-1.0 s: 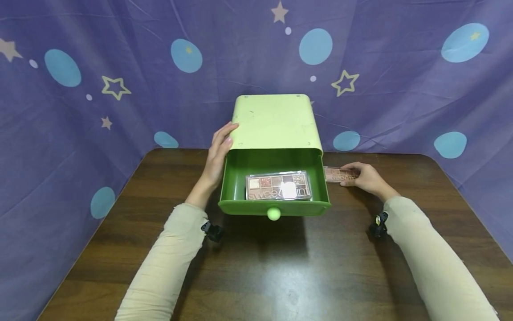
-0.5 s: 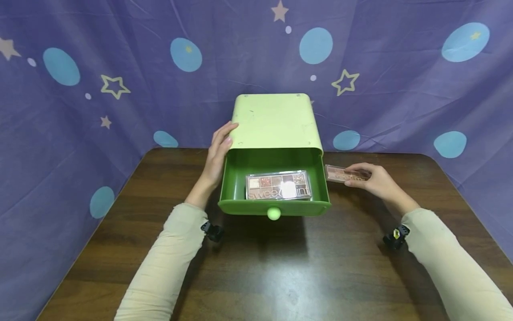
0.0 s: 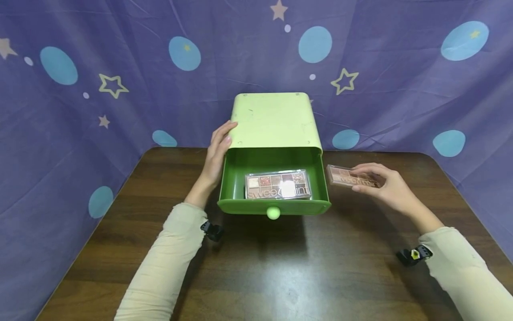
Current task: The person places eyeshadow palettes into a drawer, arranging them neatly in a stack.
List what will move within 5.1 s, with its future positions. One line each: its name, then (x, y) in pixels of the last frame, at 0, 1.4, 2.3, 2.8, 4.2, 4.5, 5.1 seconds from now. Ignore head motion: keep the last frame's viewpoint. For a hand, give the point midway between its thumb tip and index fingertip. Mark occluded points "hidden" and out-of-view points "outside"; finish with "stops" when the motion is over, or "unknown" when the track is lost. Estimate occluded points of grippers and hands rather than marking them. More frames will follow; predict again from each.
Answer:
pink eyeshadow palette in clear case: (353, 179) (306, 176) (278, 183) stops
right hand: (347, 180) (301, 182) (270, 184) (269, 185) (276, 222) (273, 219) (269, 216)

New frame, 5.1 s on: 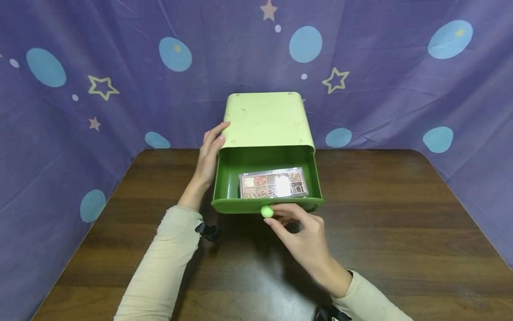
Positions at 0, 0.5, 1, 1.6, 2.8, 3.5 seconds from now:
pink eyeshadow palette in clear case: (273, 184) (273, 184) (275, 174) (273, 162) hidden hidden
green plastic drawer with round knob: (268, 187) (267, 187) (269, 180) (268, 171) (266, 157) (266, 155)
right hand: (263, 215) (262, 215) (265, 204) (263, 188) (260, 162) (259, 160)

